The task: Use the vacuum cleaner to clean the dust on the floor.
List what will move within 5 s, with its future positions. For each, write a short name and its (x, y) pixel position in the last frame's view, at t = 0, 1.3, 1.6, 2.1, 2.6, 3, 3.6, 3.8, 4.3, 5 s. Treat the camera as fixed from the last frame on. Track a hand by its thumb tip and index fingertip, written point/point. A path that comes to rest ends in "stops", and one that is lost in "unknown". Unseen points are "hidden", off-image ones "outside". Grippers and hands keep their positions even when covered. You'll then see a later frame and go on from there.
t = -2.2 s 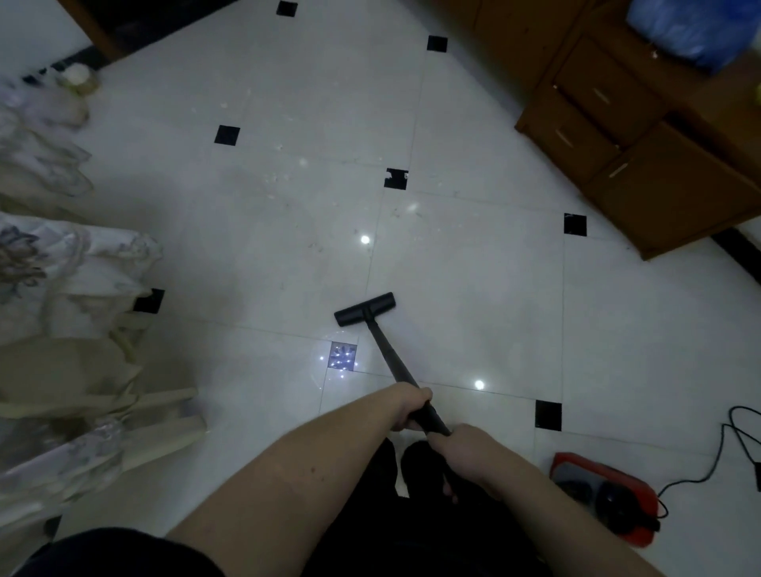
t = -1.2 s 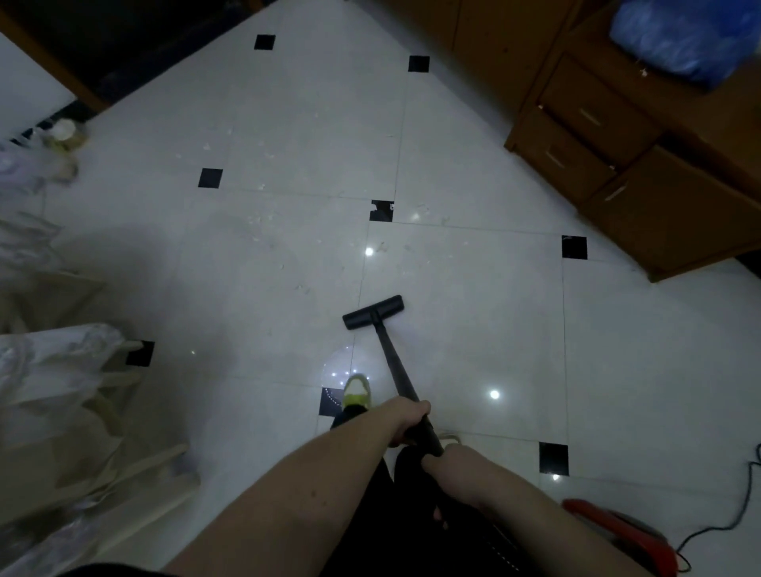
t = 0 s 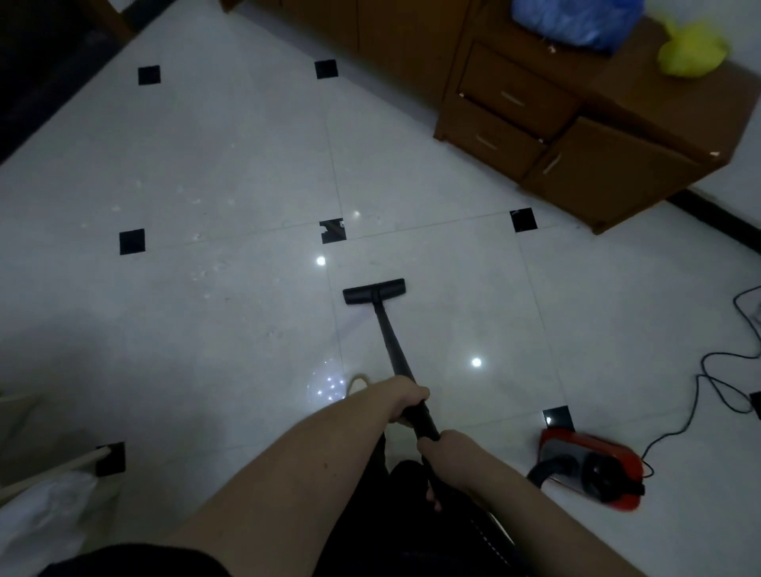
black vacuum wand with floor nozzle: (395, 350) (423, 279) (425, 281) (441, 378) (433, 366) (426, 295) (426, 299) (418, 272) (429, 243) (492, 268)
left hand: (424, 397)/(419, 405) (439, 324)/(429, 334) (444, 324)/(434, 334) (474, 420)/(468, 428) (459, 409)/(452, 415) (446, 343)/(440, 348) (448, 360)/(442, 366) (437, 321)/(430, 330) (449, 288)/(439, 293) (505, 318)/(492, 320)
right hand: (423, 441)/(428, 469) (441, 344)/(438, 366) (447, 344)/(446, 363) (499, 472)/(504, 503) (479, 457)/(483, 485) (453, 371)/(454, 392) (449, 382)/(449, 398) (432, 338)/(428, 357) (445, 296)/(442, 309) (517, 330)/(508, 349)

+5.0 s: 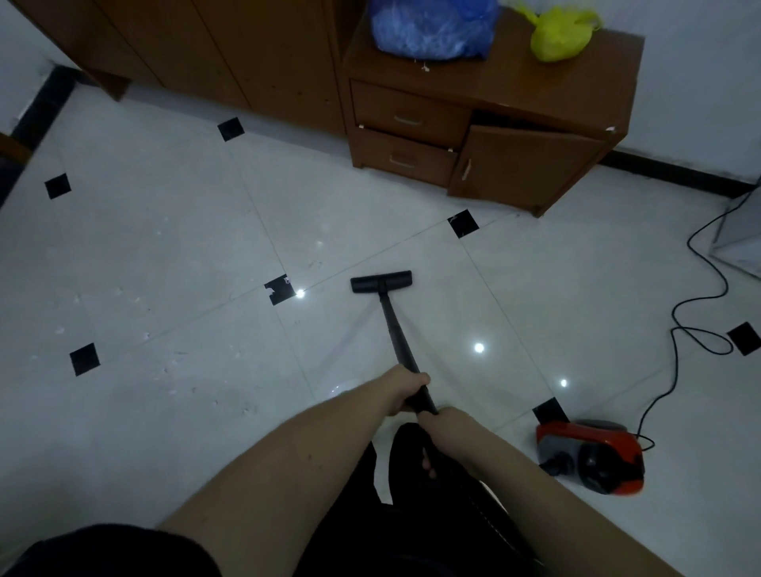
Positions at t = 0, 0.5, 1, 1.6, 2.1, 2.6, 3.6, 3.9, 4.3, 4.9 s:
black vacuum wand with floor nozzle: (398, 339) (411, 330) (379, 355) (302, 314) (304, 335) (330, 376) (315, 316) (338, 362) (330, 403) (248, 362)
left hand: (428, 381)/(420, 381) (434, 358)/(425, 363) (416, 377)/(413, 385) (347, 343)/(346, 352) (349, 365)/(344, 371) (380, 401)/(377, 412) (361, 347)/(358, 354) (390, 391)/(384, 400) (389, 417)/(383, 420) (301, 379)/(303, 387)
right hand: (425, 415)/(421, 436) (434, 394)/(432, 409) (428, 410)/(436, 435) (338, 370)/(344, 389) (342, 399)/(346, 420) (381, 440)/(389, 463) (356, 373)/(360, 392) (390, 431)/(399, 449) (389, 473)/(400, 497) (287, 414)/(292, 431)

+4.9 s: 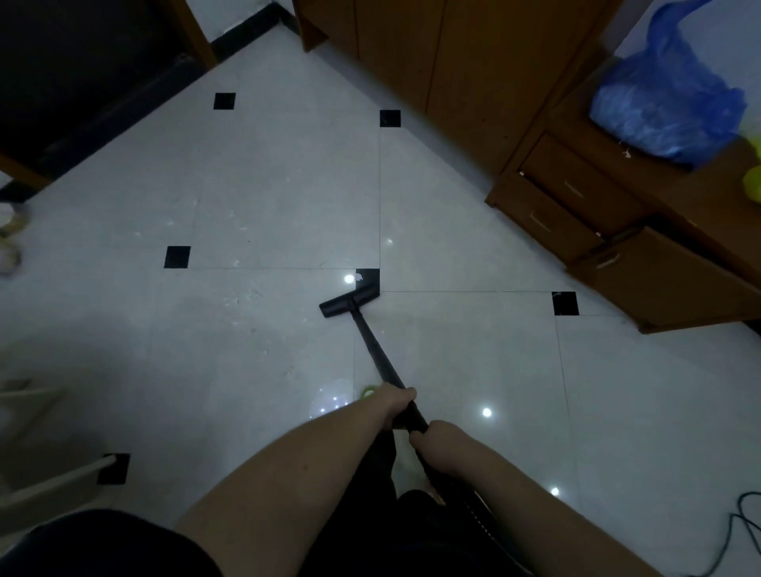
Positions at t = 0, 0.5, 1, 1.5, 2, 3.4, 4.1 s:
black vacuum wand with floor nozzle: (380, 358) (406, 384) (456, 511) (368, 539) (271, 517) outside (301, 479)
left hand: (414, 396)/(404, 401) (441, 429)/(423, 426) (499, 558)/(483, 561) (432, 569)/(425, 572) (328, 530)/(327, 536) outside (347, 495)/(347, 505)
right hand: (417, 434)/(421, 455) (447, 486)/(451, 508) outside outside outside outside (339, 571)/outside

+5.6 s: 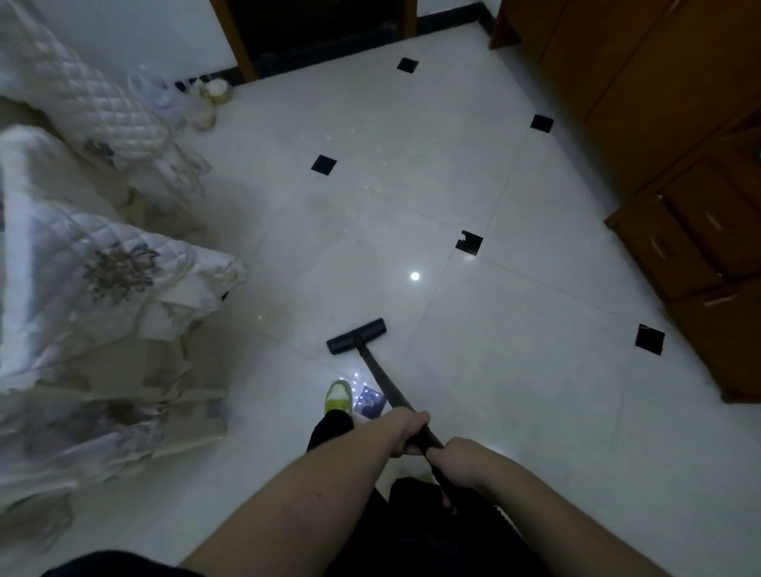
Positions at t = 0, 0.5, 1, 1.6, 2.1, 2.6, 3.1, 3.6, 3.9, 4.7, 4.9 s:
black vacuum wand with floor nozzle: (385, 384) (320, 319) (347, 332) (421, 413) (410, 378) (365, 279) (372, 273) (415, 302) (422, 295) (401, 200) (404, 200)
left hand: (425, 420)/(427, 427) (360, 360)/(360, 368) (384, 382)/(381, 390) (447, 468)/(442, 477) (431, 413)/(426, 421) (383, 316)/(382, 324) (393, 304)/(386, 314) (434, 337)/(424, 345) (439, 330)/(431, 337) (416, 240)/(404, 250) (416, 238)/(405, 246)
right hand: (434, 455)/(441, 480) (343, 377)/(347, 390) (366, 400)/(367, 417) (439, 508)/(437, 543) (412, 456)/(411, 468) (357, 329)/(360, 343) (374, 315)/(376, 322) (434, 358)/(434, 366) (439, 351)/(439, 357) (403, 242)/(405, 249) (403, 240)/(404, 248)

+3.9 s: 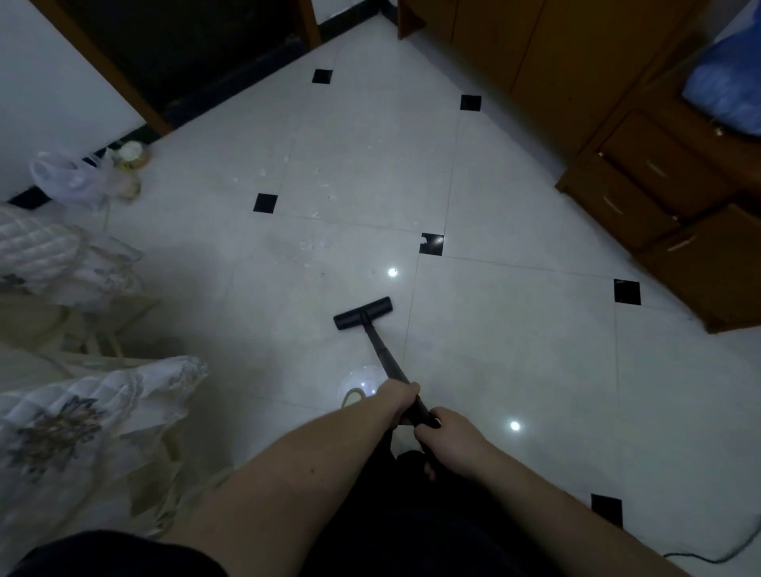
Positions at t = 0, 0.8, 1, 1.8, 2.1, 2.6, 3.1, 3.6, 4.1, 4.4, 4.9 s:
black vacuum wand with floor nozzle: (388, 360) (343, 253) (345, 253) (393, 331) (400, 296) (401, 208) (415, 212) (432, 272) (408, 263) (407, 209) (403, 174)
left hand: (416, 388)/(410, 394) (369, 289)/(361, 299) (369, 287)/(360, 295) (415, 371)/(404, 378) (419, 334)/(406, 341) (416, 247)/(403, 253) (428, 250)/(416, 257) (448, 311)/(434, 318) (430, 295)/(418, 303) (427, 243)/(415, 254) (420, 209)/(409, 221)
right hand: (418, 428)/(420, 432) (353, 306)/(358, 315) (353, 305)/(356, 314) (405, 402)/(402, 416) (405, 359)/(403, 370) (398, 251)/(395, 260) (411, 254)/(408, 264) (437, 324)/(433, 334) (424, 310)/(423, 321) (414, 249)/(414, 257) (410, 205)/(406, 212)

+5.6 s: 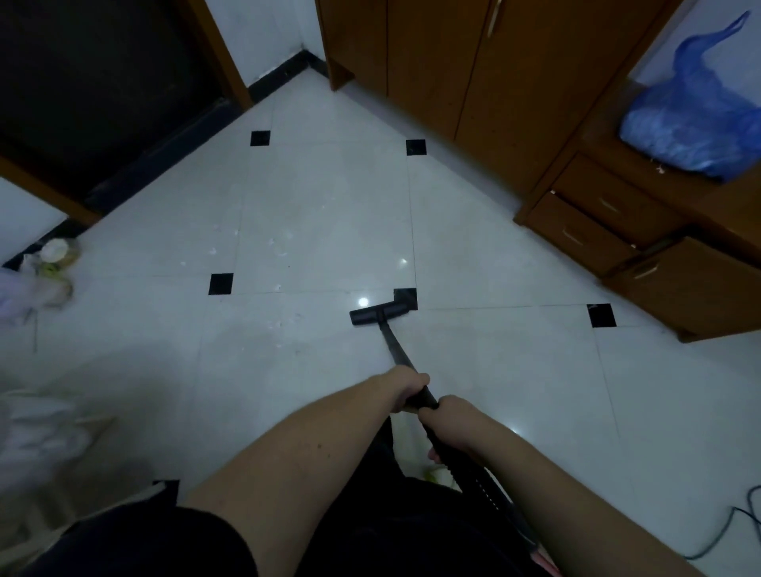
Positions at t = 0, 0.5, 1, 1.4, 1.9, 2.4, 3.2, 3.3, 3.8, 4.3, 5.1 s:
black vacuum wand with floor nozzle: (401, 357) (366, 415) (269, 397) (236, 381) (262, 426) (270, 439) (214, 365) (218, 366) (253, 398) (231, 403) (194, 373)
left hand: (427, 379)/(417, 386) (406, 431)/(403, 440) (319, 412)/(318, 423) (283, 395)/(285, 405) (311, 437)/(312, 447) (318, 449)/(320, 456) (267, 381)/(267, 393) (271, 384)/(269, 396) (304, 418)/(300, 429) (285, 422)/(283, 433) (244, 390)/(248, 399)
right hand: (425, 414)/(427, 428) (415, 480)/(423, 494) (305, 456)/(308, 463) (259, 436)/(262, 444) (296, 486)/(300, 498) (304, 504)/(308, 521) (229, 421)/(233, 433) (234, 425)/(237, 436) (275, 467)/(281, 480) (261, 469)/(268, 477) (215, 426)/(217, 434)

